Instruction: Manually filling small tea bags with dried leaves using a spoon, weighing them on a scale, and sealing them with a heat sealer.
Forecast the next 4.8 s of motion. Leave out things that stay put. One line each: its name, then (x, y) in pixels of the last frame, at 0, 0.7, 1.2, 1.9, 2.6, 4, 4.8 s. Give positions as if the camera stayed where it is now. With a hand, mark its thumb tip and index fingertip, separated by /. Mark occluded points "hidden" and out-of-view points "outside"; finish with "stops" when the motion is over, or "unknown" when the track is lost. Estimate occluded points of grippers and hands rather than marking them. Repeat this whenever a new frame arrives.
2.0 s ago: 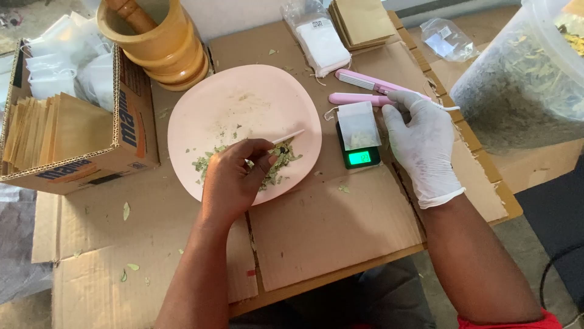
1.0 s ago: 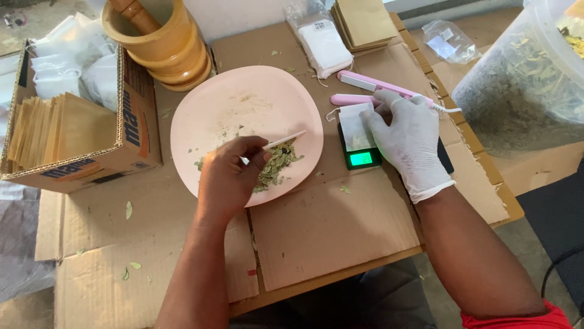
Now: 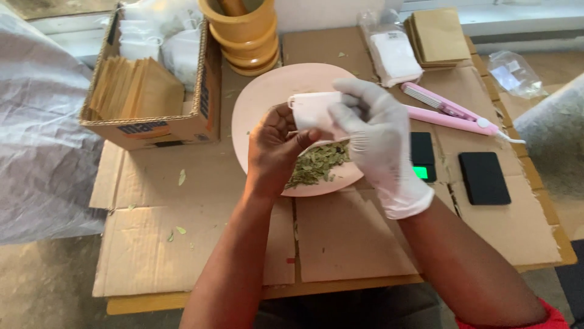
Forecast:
small white tea bag: (317, 114) (265, 108) (267, 107) (269, 108) (269, 109) (296, 123) (295, 119)
white plastic spoon: (319, 143) (311, 147) (319, 130) (345, 113) (330, 130) (324, 101) (320, 96)
left hand: (318, 131)/(308, 105) (257, 109)/(254, 116) (256, 107)/(256, 110) (256, 108)/(260, 110) (256, 109)/(259, 112) (285, 123)/(284, 123) (283, 121)/(285, 125)
right hand: (333, 107)/(336, 83) (325, 149)/(322, 140) (335, 127)/(338, 127) (351, 111)/(344, 111) (339, 124)/(330, 128) (346, 101)/(335, 100) (338, 103)/(337, 94)

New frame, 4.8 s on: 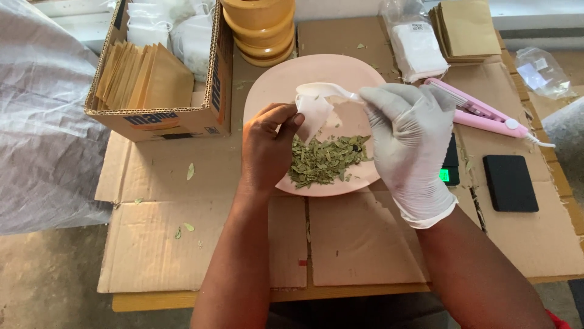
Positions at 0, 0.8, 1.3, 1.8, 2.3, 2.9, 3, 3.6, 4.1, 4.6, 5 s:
small white tea bag: (312, 114) (293, 106) (292, 106) (292, 106) (309, 117) (314, 117) (313, 116) (298, 99) (334, 110) (339, 123) (377, 121)
white plastic spoon: (338, 90) (347, 110) (330, 129) (328, 131) (358, 91) (344, 93) (343, 89) (317, 138) (337, 142) stops
left hand: (299, 116)/(301, 120) (280, 105)/(282, 108) (278, 105)/(282, 110) (277, 104)/(281, 110) (294, 120)/(298, 121) (299, 119)/(304, 120) (298, 118)/(304, 120) (288, 103)/(295, 99) (329, 118)/(327, 100) (327, 127)/(327, 119) (333, 127)/(330, 113)
right hand: (362, 98)/(362, 89) (362, 110)/(359, 113) (344, 129)/(344, 129) (345, 127)/(340, 125) (384, 96)/(378, 91) (385, 95)/(365, 96) (388, 94)/(367, 90) (334, 131)/(334, 123) (347, 111)/(347, 104) (346, 114)/(346, 111) (391, 104)/(390, 99)

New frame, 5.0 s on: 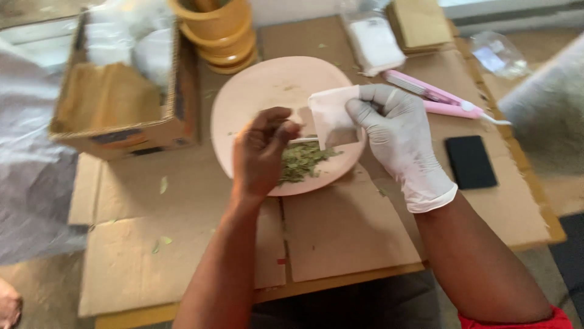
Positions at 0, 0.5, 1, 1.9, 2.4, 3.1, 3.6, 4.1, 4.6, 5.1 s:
small white tea bag: (335, 116) (406, 125) (405, 128) stops
right hand: (345, 99)/(344, 94) (421, 116)/(420, 106) (419, 121)/(421, 115) (440, 106)/(437, 97) (436, 106)/(437, 98) (437, 107)/(438, 98) (436, 107)/(437, 99) (431, 110)/(432, 100) (426, 111)/(431, 95) (421, 119)/(424, 99)

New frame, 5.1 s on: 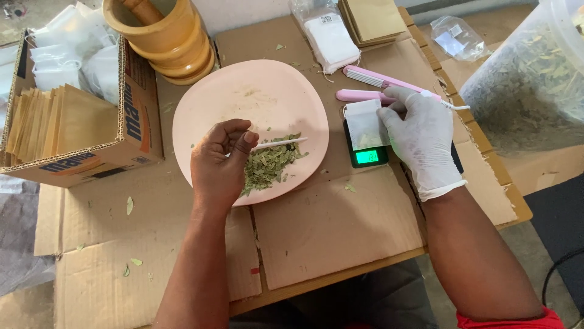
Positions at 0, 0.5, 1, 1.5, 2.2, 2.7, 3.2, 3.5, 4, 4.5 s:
small white tea bag: (366, 124) (366, 125) (320, 112) (218, 116) (210, 116) (228, 123) (232, 129) (235, 130) (243, 136) (243, 134)
white plastic spoon: (271, 144) (271, 144) (271, 144) (271, 144) (273, 110) (272, 94) (276, 108) (274, 113) (278, 123) (279, 122)
left hand: (248, 133)/(246, 125) (247, 133)/(245, 124) (279, 143)/(267, 116) (216, 125)/(210, 118) (201, 125)/(199, 145) (219, 132)/(212, 143) (216, 141)/(210, 107) (217, 147)/(212, 103) (218, 141)/(209, 106) (215, 140)/(208, 103)
right hand: (381, 111)/(383, 91) (380, 112)/(379, 94) (344, 100)/(342, 72) (264, 126)/(259, 110) (294, 118)/(291, 117) (289, 87)/(286, 88) (290, 98)/(284, 104) (285, 103)/(281, 110) (282, 118)/(277, 123) (284, 118)/(277, 123)

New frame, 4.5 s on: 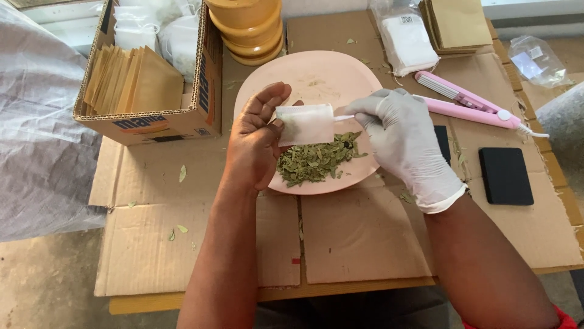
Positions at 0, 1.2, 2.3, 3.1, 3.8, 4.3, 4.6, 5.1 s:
small white tea bag: (305, 124) (297, 117) (282, 113) (278, 101) (326, 110) (339, 113) (397, 111) (440, 128)
white plastic spoon: (337, 118) (334, 110) (338, 106) (322, 133) (326, 133) stops
left hand: (278, 125)/(278, 88) (270, 122)/(265, 84) (254, 115)/(243, 79) (263, 114)/(249, 82) (312, 122)/(322, 116) (321, 125)/(327, 121) (321, 123)/(321, 112) (324, 126)/(327, 117)
right hand: (355, 115)/(348, 119) (365, 108)/(355, 108) (374, 104)/(361, 99) (340, 125)/(336, 113) (339, 104)/(340, 104) (359, 101)/(356, 98) (410, 99)/(410, 94) (457, 117)/(455, 113)

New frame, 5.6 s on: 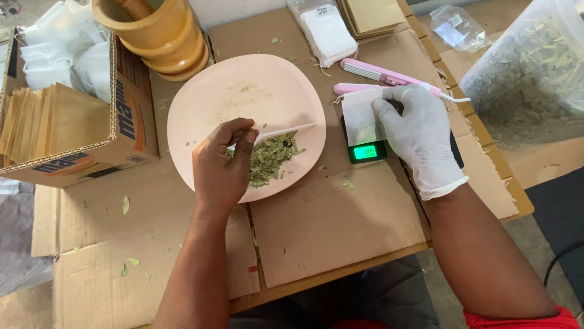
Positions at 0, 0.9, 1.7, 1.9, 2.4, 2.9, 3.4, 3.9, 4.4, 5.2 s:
small white tea bag: (363, 116) (361, 118) (361, 118) (361, 118) (359, 118) (357, 118) (294, 114) (195, 119) (188, 116) (230, 126)
white plastic spoon: (274, 133) (274, 133) (274, 133) (274, 133) (274, 133) (274, 133) (274, 133) (265, 136) (268, 120) (271, 104)
left hand: (249, 131)/(250, 121) (246, 131)/(249, 121) (248, 132)/(250, 122) (248, 133)/(250, 122) (249, 132)/(250, 123) (245, 132)/(247, 121) (266, 141)/(249, 107) (192, 120)/(192, 116) (182, 120)/(187, 127) (219, 129)/(220, 124)
right hand: (377, 104)/(376, 100) (398, 91)/(394, 84) (396, 91)/(393, 83) (394, 92)/(392, 84) (376, 98)/(377, 85) (368, 99)/(370, 82) (316, 95)/(316, 65) (260, 135)/(259, 129) (269, 124)/(273, 120) (273, 95)/(275, 101)

